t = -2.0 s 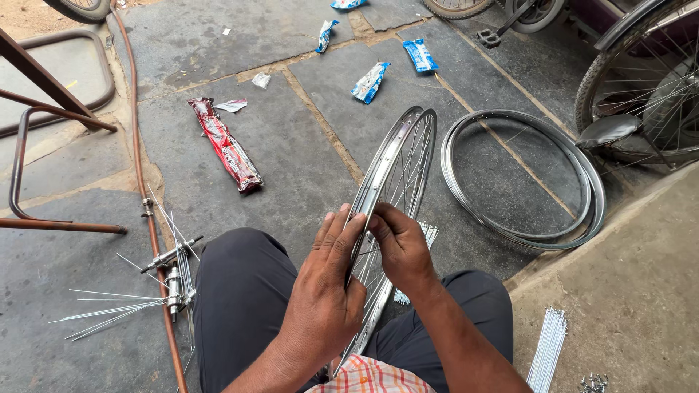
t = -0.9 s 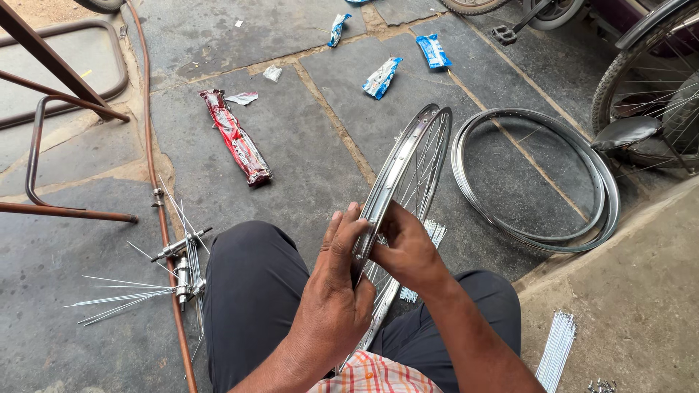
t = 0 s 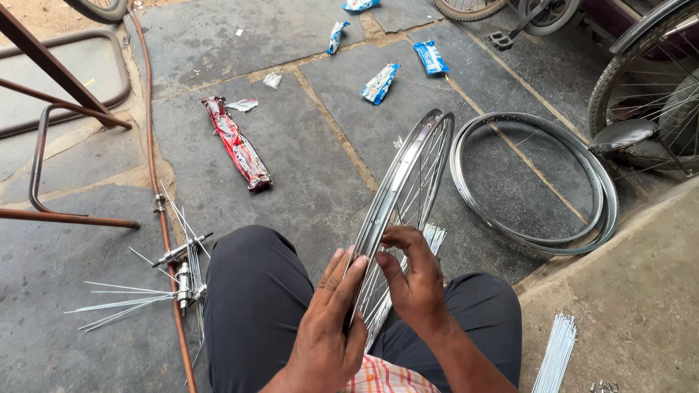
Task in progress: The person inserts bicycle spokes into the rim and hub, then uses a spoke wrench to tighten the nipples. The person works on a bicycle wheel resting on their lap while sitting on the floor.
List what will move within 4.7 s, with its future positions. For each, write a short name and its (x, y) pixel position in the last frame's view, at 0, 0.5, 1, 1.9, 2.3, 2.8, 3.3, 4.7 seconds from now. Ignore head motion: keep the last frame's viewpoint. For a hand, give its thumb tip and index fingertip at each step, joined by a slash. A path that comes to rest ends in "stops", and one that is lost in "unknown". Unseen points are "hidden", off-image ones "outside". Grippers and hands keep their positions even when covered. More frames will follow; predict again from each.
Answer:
small metal spoke wrench: (383, 250) (396, 236) (381, 238) (395, 242) (393, 241) (391, 240) (393, 244) (386, 234)
left hand: (352, 317)/(359, 260) (351, 315)/(363, 257) (351, 296)/(365, 235) (362, 297)/(378, 236) (360, 297)/(374, 236) (358, 300)/(376, 229) (352, 310)/(357, 255) (357, 282)/(346, 208)
right hand: (376, 255)/(379, 237) (384, 235)/(400, 228) (380, 227)/(371, 229) (375, 224)/(383, 206) (382, 250)/(389, 239) (380, 250)/(370, 222) (396, 247)/(404, 238) (360, 225)/(364, 203)

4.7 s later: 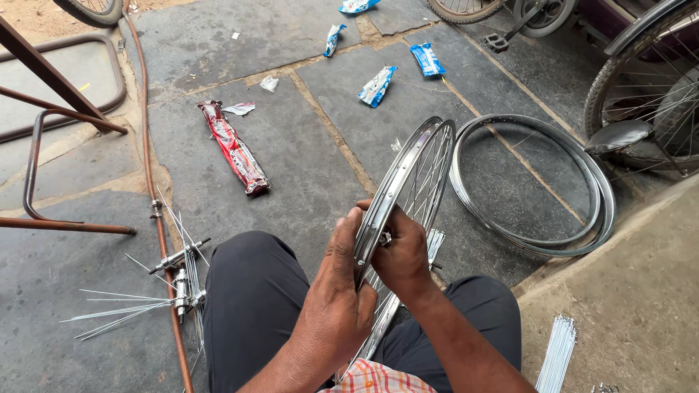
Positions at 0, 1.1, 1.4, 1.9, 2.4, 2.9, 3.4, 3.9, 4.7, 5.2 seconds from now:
small metal spoke wrench: (384, 238) (386, 260) (386, 266) (385, 253) (381, 257) (382, 252) (395, 256) (397, 218) (385, 234) (379, 243)
left hand: (356, 287)/(345, 212) (356, 301)/(362, 237) (354, 320)/(366, 260) (354, 306)/(357, 239) (354, 309)/(345, 237) (356, 307)/(345, 233) (362, 309)/(355, 234) (371, 277)/(377, 201) (355, 292)/(368, 234) (354, 294)/(366, 237)
right hand: (359, 229)/(362, 207) (379, 251)/(392, 244) (388, 275)/(387, 257) (386, 260)/(388, 249) (362, 268)/(361, 232) (376, 267)/(383, 244) (374, 259)/(376, 237) (389, 226)/(395, 215) (378, 233)/(369, 224) (357, 245)/(355, 232)

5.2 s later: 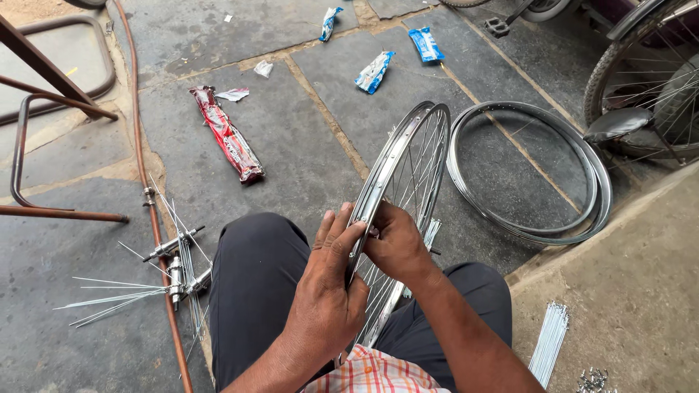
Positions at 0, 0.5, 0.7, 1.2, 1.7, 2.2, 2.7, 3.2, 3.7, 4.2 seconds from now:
small metal spoke wrench: (374, 231) (376, 233) (376, 233) (375, 234) (379, 235) (372, 223) (368, 238) (384, 230) (393, 231) (395, 231)
left hand: (348, 282)/(360, 225) (351, 280)/(362, 225) (352, 278)/(362, 225) (350, 278)/(361, 224) (351, 283)/(362, 220) (349, 279)/(349, 220) (348, 281)/(354, 225) (355, 280)/(345, 207) (363, 281)/(350, 208) (363, 284)/(352, 209)
right hand: (352, 233)/(350, 221) (358, 235)/(352, 216) (376, 245)/(374, 221) (370, 241)/(371, 219) (360, 231)/(360, 211) (368, 225)/(371, 212) (367, 226)/(357, 220) (361, 237)/(370, 219) (372, 218)/(381, 204) (383, 217)/(397, 205)

